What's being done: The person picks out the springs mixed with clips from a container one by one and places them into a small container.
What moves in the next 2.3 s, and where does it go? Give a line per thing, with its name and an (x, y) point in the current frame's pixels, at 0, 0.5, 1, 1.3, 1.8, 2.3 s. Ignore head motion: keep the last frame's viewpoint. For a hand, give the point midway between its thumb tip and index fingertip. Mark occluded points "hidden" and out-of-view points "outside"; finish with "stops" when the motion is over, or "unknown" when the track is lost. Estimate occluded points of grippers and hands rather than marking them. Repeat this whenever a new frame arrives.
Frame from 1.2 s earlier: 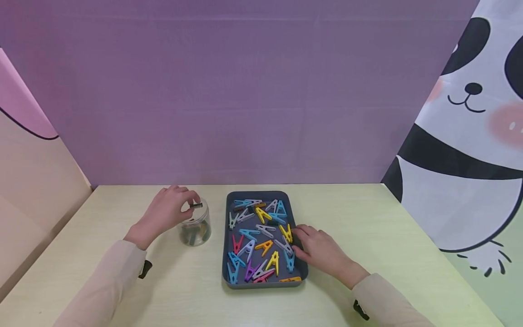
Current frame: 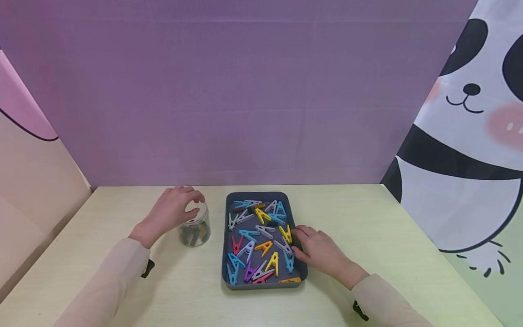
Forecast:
left hand: (213, 206) (229, 205) (249, 213) (260, 218) (273, 213) (281, 210)

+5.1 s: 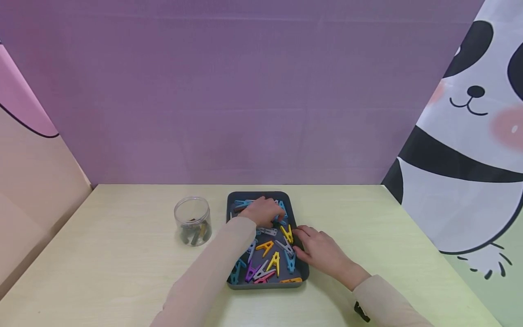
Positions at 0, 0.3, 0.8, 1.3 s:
black coil spring: (276, 224) (276, 225) (275, 222) (266, 216)

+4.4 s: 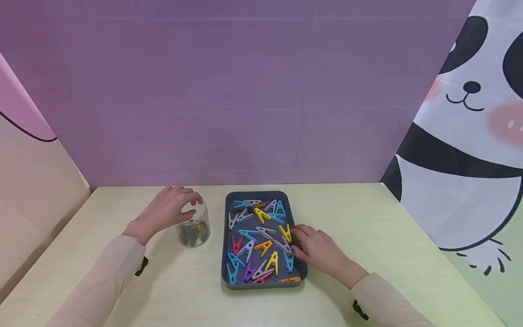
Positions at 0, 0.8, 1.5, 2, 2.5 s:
left hand: (210, 207) (234, 206) (252, 209) (259, 208) (261, 206)

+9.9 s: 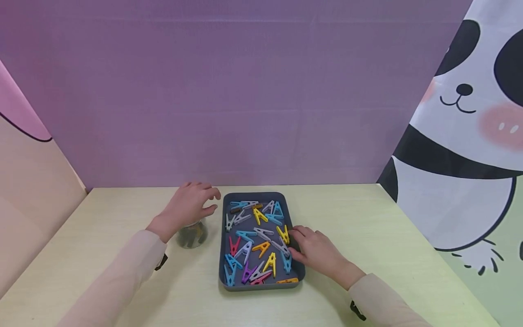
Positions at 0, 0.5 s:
left hand: (229, 202) (245, 208)

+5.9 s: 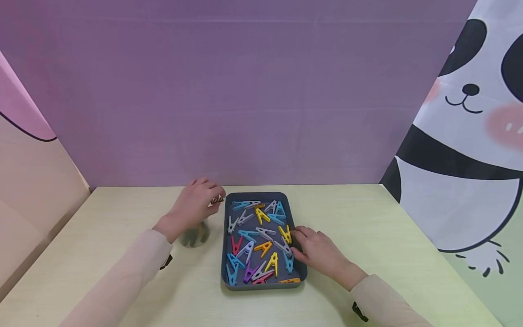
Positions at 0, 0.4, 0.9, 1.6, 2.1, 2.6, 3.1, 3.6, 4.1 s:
brown coil spring: (217, 200) (203, 201) (194, 207) (193, 219) hidden hidden hidden hidden hidden
left hand: (233, 200) (220, 201) (210, 206) (207, 208) (207, 207) (214, 204) (229, 204) (247, 209) (256, 212)

